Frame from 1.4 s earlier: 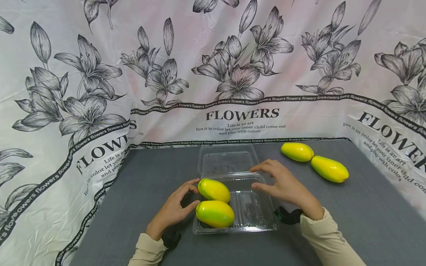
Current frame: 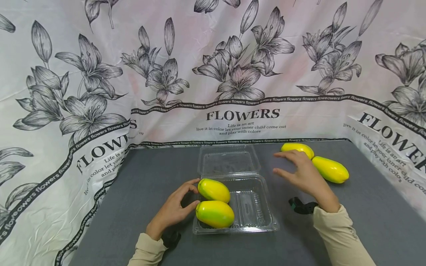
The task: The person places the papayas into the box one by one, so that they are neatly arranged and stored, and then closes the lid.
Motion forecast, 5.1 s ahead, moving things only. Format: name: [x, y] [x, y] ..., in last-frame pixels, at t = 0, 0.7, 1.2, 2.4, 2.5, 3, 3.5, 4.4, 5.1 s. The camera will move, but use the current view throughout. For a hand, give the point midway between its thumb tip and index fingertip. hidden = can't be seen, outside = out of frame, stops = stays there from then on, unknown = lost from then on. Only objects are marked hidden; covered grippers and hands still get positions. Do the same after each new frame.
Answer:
yellow-green papaya: [298, 150] [298, 150] [298, 150] [296, 152] [296, 151] [295, 151] [293, 151] [287, 153] [270, 158]
right hand: [276, 164] [289, 158] [296, 153] [297, 147] [298, 147] [296, 148] [295, 148] [291, 150] [276, 156]

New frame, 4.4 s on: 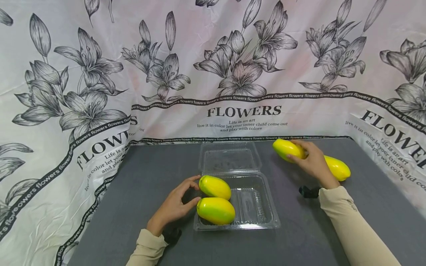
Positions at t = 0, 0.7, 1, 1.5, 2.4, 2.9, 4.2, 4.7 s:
yellow-green papaya: [289, 151] [273, 156] [265, 160] [256, 167] [247, 178] [246, 182] [247, 183] [244, 185]
right hand: [292, 148] [278, 154] [270, 158] [262, 166] [253, 178] [250, 181] [253, 181] [251, 184]

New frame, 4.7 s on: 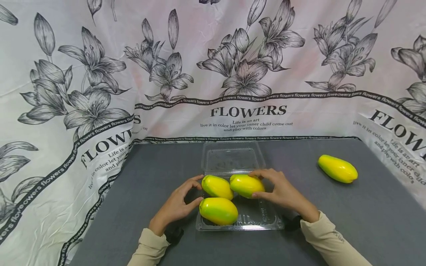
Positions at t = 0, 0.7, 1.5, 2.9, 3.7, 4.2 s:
right hand: [253, 186] [253, 187] [255, 184] [300, 164] [324, 160] [330, 160]

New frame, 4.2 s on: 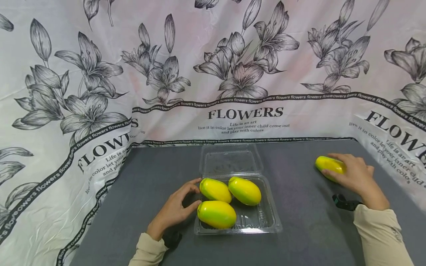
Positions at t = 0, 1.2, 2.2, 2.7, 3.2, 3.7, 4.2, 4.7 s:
yellow-green papaya: [332, 168] [331, 169] [329, 169] [325, 166] [314, 164] [304, 162] [294, 163] [287, 165]
right hand: [326, 161] [334, 163] [329, 164] [324, 161] [314, 160] [305, 159] [297, 160] [291, 162]

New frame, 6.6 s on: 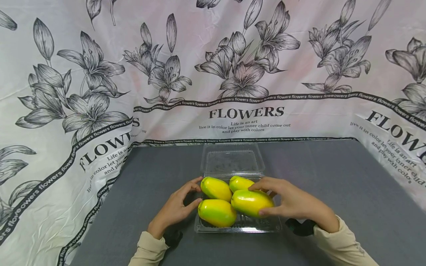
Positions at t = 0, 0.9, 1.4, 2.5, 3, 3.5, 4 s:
yellow-green papaya: [253, 203] [250, 212] stops
right hand: [256, 201] [255, 209] [257, 209] [270, 167] [266, 158] [263, 157] [261, 157]

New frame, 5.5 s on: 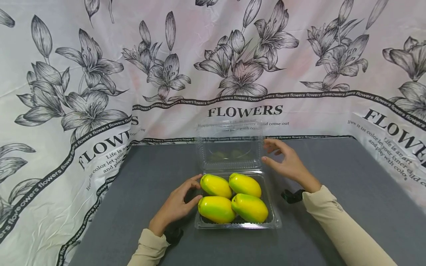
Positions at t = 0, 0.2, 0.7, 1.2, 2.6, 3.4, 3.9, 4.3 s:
yellow-green papaya: [245, 185] [245, 185] [245, 185] [245, 185] [244, 181] [241, 176] [241, 172] [239, 168]
yellow-green papaya: [250, 208] [250, 208] [250, 208] [250, 208] [248, 202] [246, 195] [243, 191] [243, 186]
clear plastic clamshell box: [235, 187] [235, 187] [236, 190] [235, 194] [234, 193] [232, 187] [229, 183] [229, 178]
left hand: [205, 193] [205, 192] [207, 190] [205, 187] [197, 184] [201, 191] [199, 184] [199, 182]
right hand: [265, 150] [267, 152] [273, 169] [276, 181] [273, 185] [266, 190] [266, 185] [267, 182]

